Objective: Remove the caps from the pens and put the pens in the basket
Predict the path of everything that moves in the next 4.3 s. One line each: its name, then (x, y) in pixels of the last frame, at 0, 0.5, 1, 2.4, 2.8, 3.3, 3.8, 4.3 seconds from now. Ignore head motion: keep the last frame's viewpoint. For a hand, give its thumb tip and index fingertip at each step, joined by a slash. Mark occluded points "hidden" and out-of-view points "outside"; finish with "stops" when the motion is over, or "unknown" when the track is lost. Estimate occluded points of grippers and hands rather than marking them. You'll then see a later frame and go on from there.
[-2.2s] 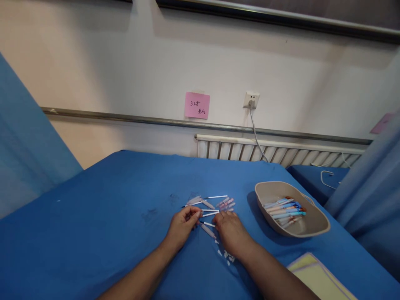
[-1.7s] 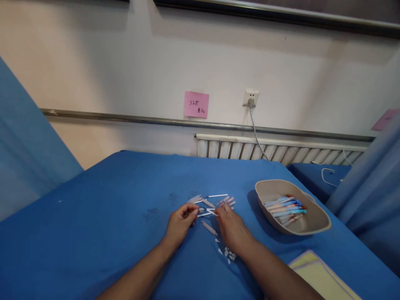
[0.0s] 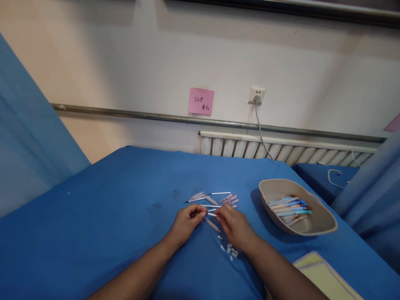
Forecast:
translucent pinkish pen barrel: (212, 225) (212, 225) (213, 226) (200, 206) (201, 206) (202, 207) (205, 212) (209, 222)
white pen refill with blue tip: (212, 214) (215, 210) (217, 205) (213, 206) (214, 207) (214, 207) (216, 215) (214, 217)
left hand: (208, 214)/(207, 213) (210, 220)/(210, 210) (208, 225)/(214, 219) (200, 204)/(199, 206) (201, 205)/(199, 207) (201, 205)/(199, 208) (205, 210)/(202, 214) (215, 226)/(213, 225)
right hand: (220, 218)/(213, 216) (220, 220)/(209, 212) (224, 212)/(215, 205) (223, 214)/(214, 210) (223, 214)/(214, 209) (223, 214)/(213, 209) (221, 217)/(216, 217) (217, 215)/(218, 221)

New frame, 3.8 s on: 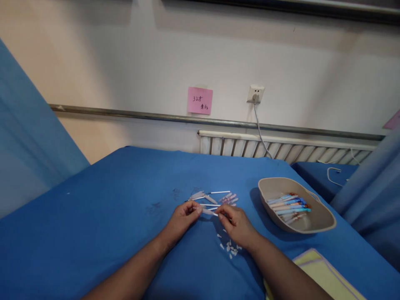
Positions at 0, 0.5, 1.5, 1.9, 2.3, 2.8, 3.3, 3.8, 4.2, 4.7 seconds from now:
translucent pinkish pen barrel: (204, 211) (208, 221) (200, 205) (200, 205) (203, 211) (214, 222) (215, 227) (224, 233) (212, 212) (212, 213)
left hand: (204, 209)/(201, 213) (214, 224)/(213, 223) (197, 203)/(195, 207) (197, 204)/(196, 207) (202, 208)/(199, 211) (213, 225)/(210, 222) (215, 230)/(212, 229) (223, 243)/(224, 245) (214, 221)/(214, 219) (212, 221)/(212, 215)
right hand: (220, 216)/(215, 216) (216, 214)/(217, 219) (220, 208)/(222, 214) (220, 210)/(221, 215) (219, 214)/(221, 218) (223, 207)/(216, 212) (226, 208)/(214, 212) (245, 194)/(218, 201) (237, 232)/(234, 227) (229, 208)/(226, 207)

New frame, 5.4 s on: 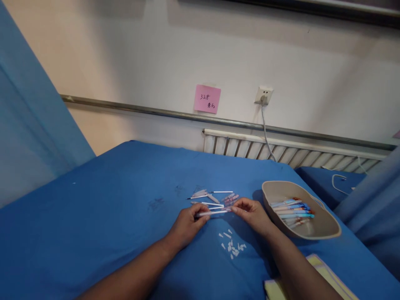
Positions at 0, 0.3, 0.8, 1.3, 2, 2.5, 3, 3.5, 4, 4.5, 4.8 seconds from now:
translucent pinkish pen barrel: (211, 213) (210, 213) (210, 218) (211, 218) (209, 220) (209, 219) (212, 214) (212, 217) (213, 216) (209, 216) (221, 198)
pink patterned pen cap: (231, 209) (230, 209) (227, 215) (225, 219) hidden hidden hidden hidden hidden hidden hidden
left hand: (209, 217)/(210, 216) (209, 216)/(209, 215) (213, 221)/(213, 220) (213, 220)/(212, 219) (214, 223)/(212, 223) (214, 222)/(211, 219) (211, 213)/(210, 207) (211, 212)/(208, 217) (211, 215)/(210, 216) (212, 220)/(210, 213) (212, 219)/(212, 208)
right hand: (232, 209)/(234, 211) (232, 209)/(234, 211) (225, 215)/(225, 217) (224, 222)/(223, 220) (222, 221)/(220, 223) (221, 221)/(220, 223) (222, 218)/(220, 220) (222, 218)/(220, 221) (222, 217)/(220, 221) (219, 222)/(217, 221) (237, 204)/(230, 204)

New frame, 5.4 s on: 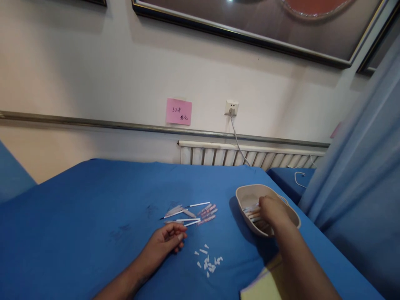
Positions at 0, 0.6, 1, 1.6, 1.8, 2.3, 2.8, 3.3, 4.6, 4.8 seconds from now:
white pen refill with blue tip: (192, 223) (192, 223) (192, 223) (192, 223) (192, 223) (190, 228) (187, 233) (184, 239) (190, 225) (190, 225)
left hand: (187, 235)/(186, 231) (187, 236)/(186, 232) (179, 226)/(179, 223) (171, 221)/(170, 218) (171, 223)/(172, 220) (180, 232)/(181, 229) (186, 237)/(186, 239) (173, 223)/(174, 223) stops
right hand: (266, 208)/(261, 207) (266, 208)/(261, 208) (238, 202)/(231, 199) (201, 233)/(196, 233) (198, 231)/(197, 232) (196, 229)/(194, 227) (184, 228)/(190, 227) (199, 237)/(190, 233) (198, 228)/(195, 228) (198, 228)/(195, 228)

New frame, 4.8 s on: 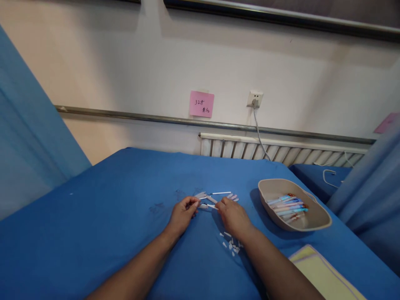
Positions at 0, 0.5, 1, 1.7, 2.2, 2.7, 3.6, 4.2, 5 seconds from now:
left hand: (200, 203)/(200, 203) (200, 203)/(200, 203) (200, 203)/(200, 203) (202, 204)/(202, 205) (205, 208)/(204, 210) (208, 209)/(206, 215) (197, 209)/(200, 204) (199, 210)/(201, 205) (203, 209)/(202, 198)
right hand: (221, 210)/(217, 210) (220, 209)/(217, 210) (221, 210)/(217, 210) (223, 211)/(217, 210) (222, 210)/(217, 211) (214, 218)/(204, 208) (223, 210)/(216, 205) (222, 211)/(214, 206) (218, 214)/(210, 210)

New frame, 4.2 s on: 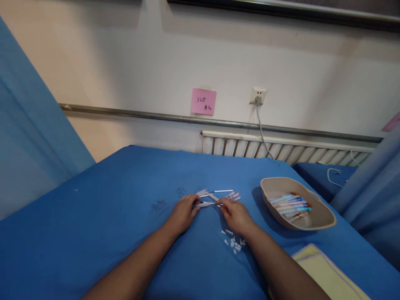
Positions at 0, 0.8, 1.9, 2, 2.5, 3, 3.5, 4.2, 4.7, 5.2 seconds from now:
translucent gray pen barrel: (214, 197) (214, 197) (214, 197) (214, 197) (213, 199) (212, 201) (213, 198) (206, 191) stops
left hand: (200, 207)/(203, 202) (205, 206)/(204, 195) (201, 202)/(206, 195) (204, 199)/(211, 192) (211, 204)/(212, 203) (210, 201)/(210, 200) (211, 197)/(211, 193) (203, 189)/(203, 187) stops
right hand: (223, 209)/(216, 204) (220, 212)/(211, 208) (225, 203)/(219, 198) (225, 202)/(219, 197) (225, 201)/(219, 196) (217, 203)/(213, 198) (219, 202)/(214, 197) stops

